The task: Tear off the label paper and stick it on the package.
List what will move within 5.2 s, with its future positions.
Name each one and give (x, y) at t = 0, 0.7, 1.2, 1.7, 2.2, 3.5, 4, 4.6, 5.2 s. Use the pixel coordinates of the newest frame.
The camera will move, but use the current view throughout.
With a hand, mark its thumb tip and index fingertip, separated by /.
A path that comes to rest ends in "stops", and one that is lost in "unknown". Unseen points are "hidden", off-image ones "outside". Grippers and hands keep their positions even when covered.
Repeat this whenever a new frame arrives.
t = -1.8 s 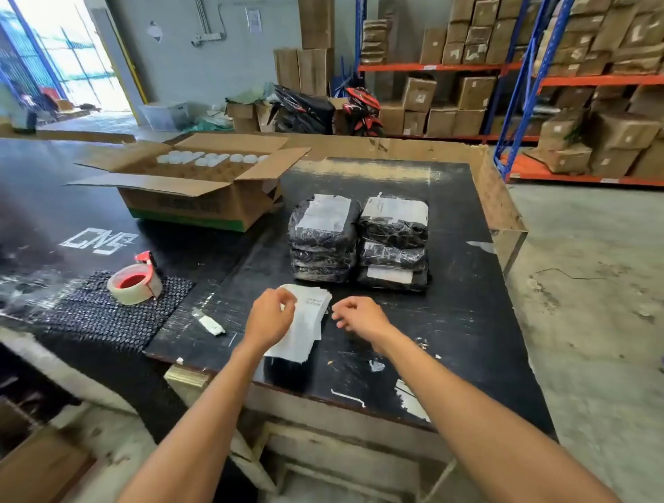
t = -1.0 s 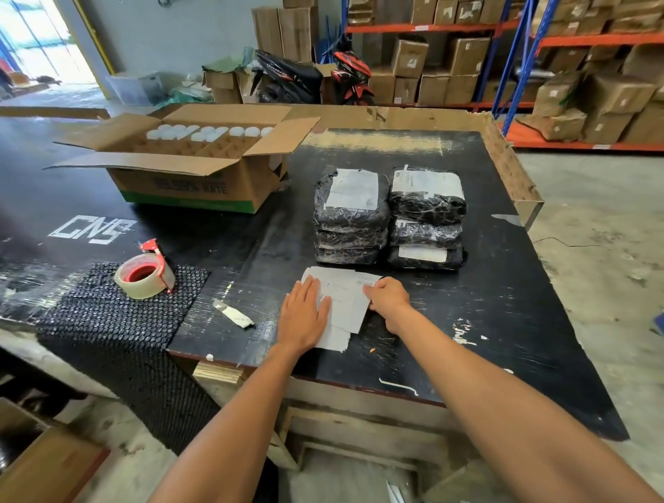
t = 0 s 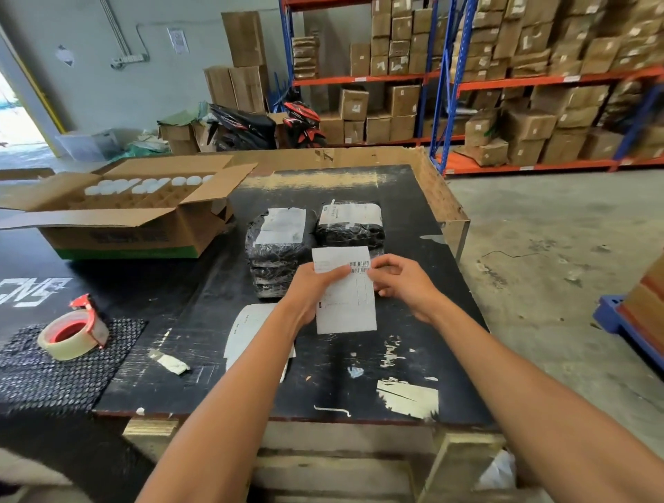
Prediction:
white shipping label: (344, 289) (352, 281) (350, 278) (354, 279) (369, 288) (374, 276) (352, 244) (318, 237) (314, 234)
translucent label backing sheet: hidden hidden hidden hidden hidden hidden (375, 269) (390, 269) (318, 359)
left hand: (351, 272)/(347, 267) (359, 262)/(355, 257) (358, 260)/(354, 256) (360, 262)/(360, 258) (368, 258)/(338, 237) (361, 248)/(365, 249) (326, 244)/(325, 242) (277, 233)/(280, 236) (286, 235)/(283, 237)
right hand: (369, 273)/(368, 270) (383, 261)/(378, 262) (380, 260)/(375, 262) (378, 257)/(369, 256) (377, 253)/(373, 257) (376, 238)/(375, 242) (385, 255)/(386, 244) (426, 288)/(418, 280) (350, 311)/(350, 298)

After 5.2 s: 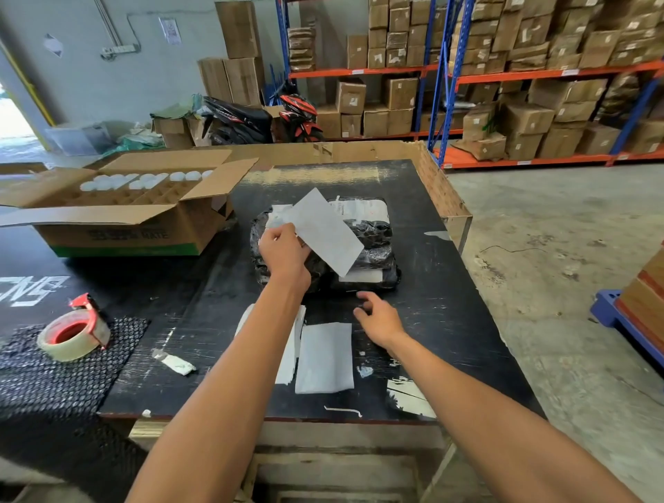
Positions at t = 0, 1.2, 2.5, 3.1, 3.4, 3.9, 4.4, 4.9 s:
white shipping label: (323, 232) (402, 228) (356, 204) (356, 210) (356, 211) (358, 218) (355, 216) (356, 211)
left hand: (293, 233)/(291, 235) (378, 238)/(378, 234) (331, 204)/(329, 203) (328, 211)/(328, 212) (325, 214)/(326, 209) (349, 199)/(346, 195) (345, 203)/(336, 194) (355, 226)/(341, 202)
right hand: (357, 310)/(356, 296) (423, 231)/(419, 231) (374, 206)/(385, 199) (379, 210)/(383, 204) (377, 213)/(383, 206) (369, 200)/(367, 198) (365, 206)/(381, 199) (365, 217)/(380, 204)

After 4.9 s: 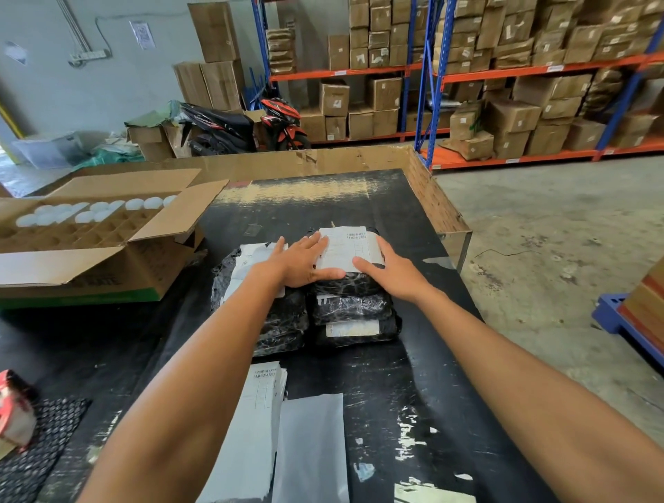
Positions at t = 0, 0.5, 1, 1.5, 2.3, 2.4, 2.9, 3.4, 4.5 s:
white shipping label: (343, 250) (343, 250) (355, 246) (449, 274) (441, 289) stops
black plastic-wrapped package: (348, 262) (348, 262) (359, 259) (452, 285) (439, 299) stops
white shipping label: hidden hidden hidden hidden hidden hidden (238, 432) (257, 420) (334, 379)
left hand: (343, 271)/(325, 235) (342, 271)/(326, 235) (346, 270)/(332, 236) (381, 275)/(368, 256) (375, 279)/(366, 265) (372, 288)/(362, 270) (310, 351)/(324, 348) (251, 404)/(252, 382) (330, 358)/(331, 345)
right hand: (354, 258)/(372, 237) (360, 247)/(365, 256) (368, 237)/(378, 249) (462, 268)/(462, 273) (465, 305)/(466, 293) (469, 312)/(467, 295) (343, 375)/(338, 382) (264, 386)/(282, 396) (363, 346)/(360, 339)

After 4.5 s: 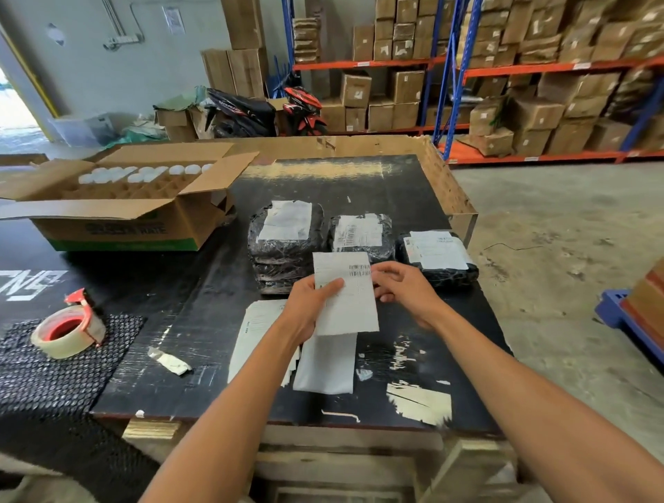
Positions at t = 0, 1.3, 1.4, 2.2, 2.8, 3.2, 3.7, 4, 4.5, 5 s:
white shipping label: (345, 294) (362, 298) (374, 296) (378, 281) (378, 288) (366, 252) (312, 225) (332, 237) (358, 248) (414, 235)
translucent label backing sheet: hidden hidden hidden hidden hidden (380, 287) (392, 310) (336, 325) (346, 350) (346, 350)
left hand: (342, 285)/(344, 278) (367, 281)/(351, 266) (371, 278)/(340, 252) (364, 257)/(367, 259) (364, 256)/(367, 258) (335, 247)/(335, 244) (286, 226)/(284, 222) (305, 233)/(303, 228) (333, 239)/(330, 241) (365, 231)/(365, 239)
right hand: (370, 278)/(368, 274) (376, 276)/(375, 280) (376, 274)/(376, 278) (376, 267)/(374, 273) (380, 250)/(375, 259) (404, 262)/(402, 262) (413, 293)/(411, 300) (345, 317)/(346, 317) (362, 296)/(369, 248) (420, 248)/(419, 240)

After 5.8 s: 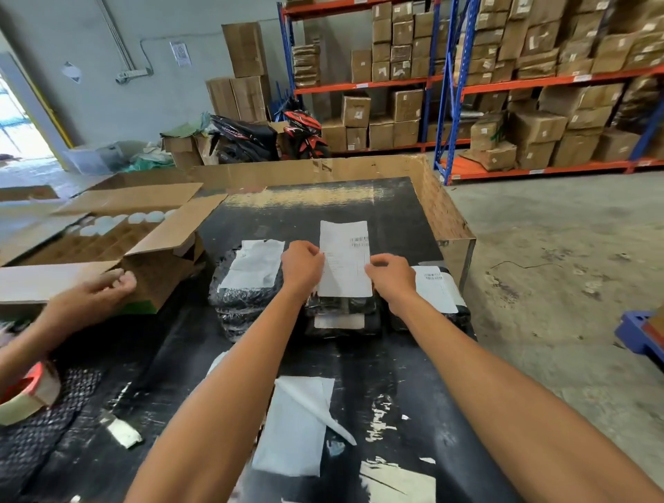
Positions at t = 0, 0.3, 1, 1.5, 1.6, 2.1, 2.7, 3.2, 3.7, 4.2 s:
white shipping label: (344, 259) (343, 263) (343, 269) (342, 266) (343, 267) (344, 269) (348, 274) (348, 273) (345, 273) (344, 269)
black plastic-wrapped package: (343, 299) (343, 299) (343, 299) (343, 299) (343, 299) (343, 299) (343, 299) (343, 299) (343, 278) (340, 276)
left hand: (317, 258)/(320, 265) (306, 258)/(311, 262) (311, 260)/(317, 262) (311, 258)/(317, 261) (311, 259)/(318, 263) (315, 265)/(303, 245) (337, 256)/(331, 249) (333, 262)/(324, 251) (328, 266)/(321, 256) (326, 264)/(320, 254)
right hand: (370, 265)/(370, 261) (362, 266)/(377, 260) (361, 271)/(372, 266) (362, 268)/(371, 263) (362, 268)/(371, 263) (365, 272)/(372, 264) (357, 254)/(360, 246) (356, 264)/(378, 276) (358, 266)/(372, 278) (357, 261)/(361, 276)

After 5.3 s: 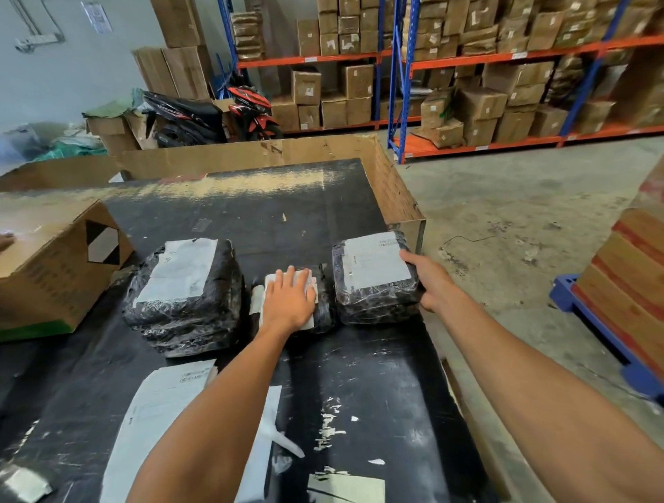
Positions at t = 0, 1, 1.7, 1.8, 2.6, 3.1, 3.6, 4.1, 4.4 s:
white shipping label: (157, 420) (157, 420) (197, 411) (200, 405) (271, 346) (290, 351) (289, 358) stops
left hand: (309, 287)/(304, 268) (270, 330)/(278, 326) (170, 391)/(176, 370) (165, 389)/(172, 369) (226, 346)/(245, 362) (287, 335)/(284, 326) (290, 344)/(288, 334) (291, 345)/(291, 335) (293, 346)/(299, 335)
right hand: (390, 254)/(389, 260) (338, 291)/(331, 288) (189, 390)/(210, 394) (194, 384)/(212, 387) (282, 341)/(275, 332) (315, 339)/(315, 331) (319, 330)/(317, 337) (319, 333)/(316, 341) (315, 331)/(310, 337)

